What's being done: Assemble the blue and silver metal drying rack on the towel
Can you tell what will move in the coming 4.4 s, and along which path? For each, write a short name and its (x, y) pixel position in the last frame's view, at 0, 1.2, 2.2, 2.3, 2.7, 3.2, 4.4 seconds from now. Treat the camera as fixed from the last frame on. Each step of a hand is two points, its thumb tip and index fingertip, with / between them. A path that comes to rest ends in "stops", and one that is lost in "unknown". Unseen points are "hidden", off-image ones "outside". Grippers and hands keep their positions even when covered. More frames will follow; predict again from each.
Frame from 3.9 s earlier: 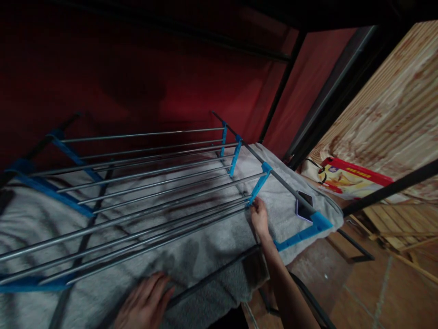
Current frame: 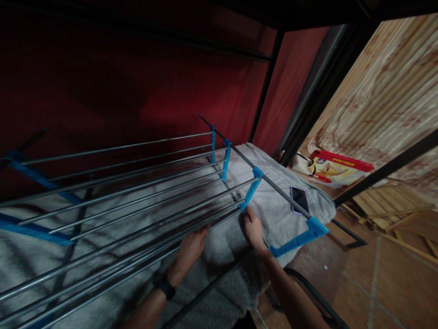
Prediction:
blue and silver metal drying rack: (163, 201) (160, 217) stops
left hand: (203, 235)/(211, 228) (171, 275)/(176, 253) outside outside outside outside outside
right hand: (245, 216)/(244, 206) (246, 228)/(247, 209) (187, 251)/(182, 248) stops

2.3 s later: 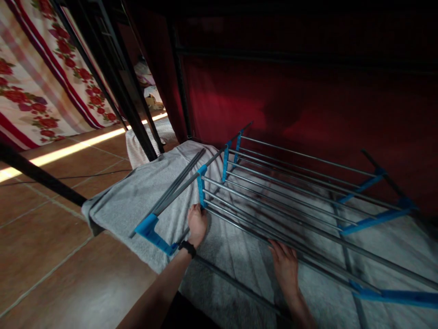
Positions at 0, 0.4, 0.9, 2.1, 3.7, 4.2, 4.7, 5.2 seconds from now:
blue and silver metal drying rack: (268, 207) (269, 207) (268, 208) (270, 208) (275, 198) (273, 197) (279, 204) (275, 199)
right hand: (272, 250)/(267, 242) (272, 250)/(268, 242) (273, 250)/(267, 242) (271, 248)/(267, 244) (358, 300)/(363, 283) (352, 295)/(356, 279) (365, 292)/(365, 276) (372, 292)/(371, 282)

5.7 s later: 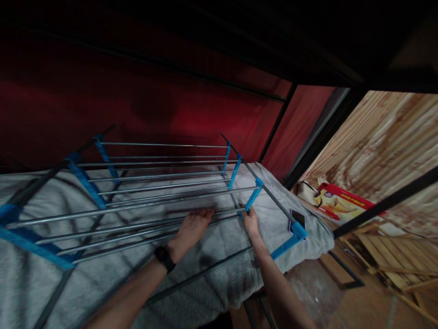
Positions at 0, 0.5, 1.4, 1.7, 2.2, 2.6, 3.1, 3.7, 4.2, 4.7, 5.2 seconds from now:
blue and silver metal drying rack: (178, 196) (178, 195) (179, 194) (179, 193) (181, 193) (180, 193) (180, 193) (177, 192) (174, 197) (172, 205) (168, 207)
left hand: (205, 221)/(214, 213) (201, 212)/(213, 205) (232, 214)/(234, 209) (237, 215)/(239, 210) (245, 211)/(245, 210) (245, 211)/(244, 213) (244, 210)/(244, 213) (244, 212)/(245, 210) (190, 230)/(199, 216) (187, 242)/(197, 234) (190, 237)/(195, 233)
right hand: (243, 211)/(243, 209) (243, 211)/(242, 209) (242, 213)/(241, 208) (242, 213)/(241, 208) (243, 214)/(240, 208) (244, 213)/(240, 210) (243, 213)/(240, 209) (243, 216)/(239, 211) (243, 223)/(239, 214) stops

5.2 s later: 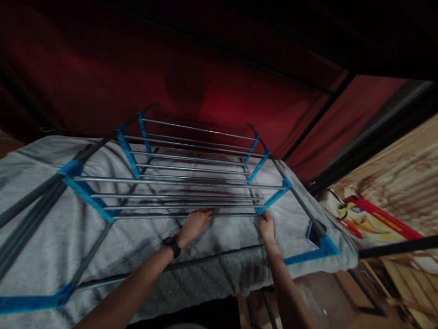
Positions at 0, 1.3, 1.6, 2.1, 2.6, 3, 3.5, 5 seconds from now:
blue and silver metal drying rack: (192, 187) (198, 181) (198, 181) (195, 181) (194, 186) (192, 188) (193, 183) (204, 175)
left hand: (209, 219)/(213, 217) (209, 216)/(213, 213) (209, 216)/(213, 212) (209, 217)/(214, 214) (202, 221)/(211, 211) (203, 214)/(204, 210) (203, 217)/(214, 208) (259, 199)/(262, 196)
right hand: (261, 218)/(258, 211) (258, 217)/(257, 212) (258, 218)/(257, 211) (256, 218)/(256, 211) (256, 219)/(257, 213) (256, 219)/(257, 216) (257, 216)/(258, 208) (267, 199)/(267, 195)

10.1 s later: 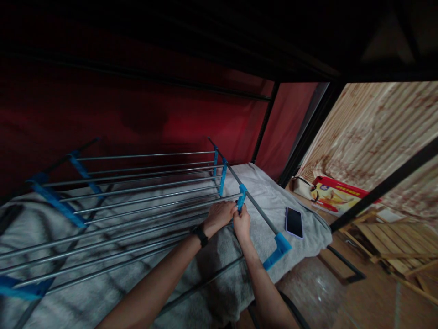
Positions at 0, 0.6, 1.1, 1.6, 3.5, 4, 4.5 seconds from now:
blue and silver metal drying rack: (166, 205) (160, 220) (151, 221) (159, 211) (162, 207) stops
left hand: (236, 208)/(235, 211) (176, 259)/(186, 239) (195, 240)/(200, 236) (193, 235)/(200, 228) stops
right hand: (236, 210)/(234, 206) (234, 231)/(236, 227) unknown

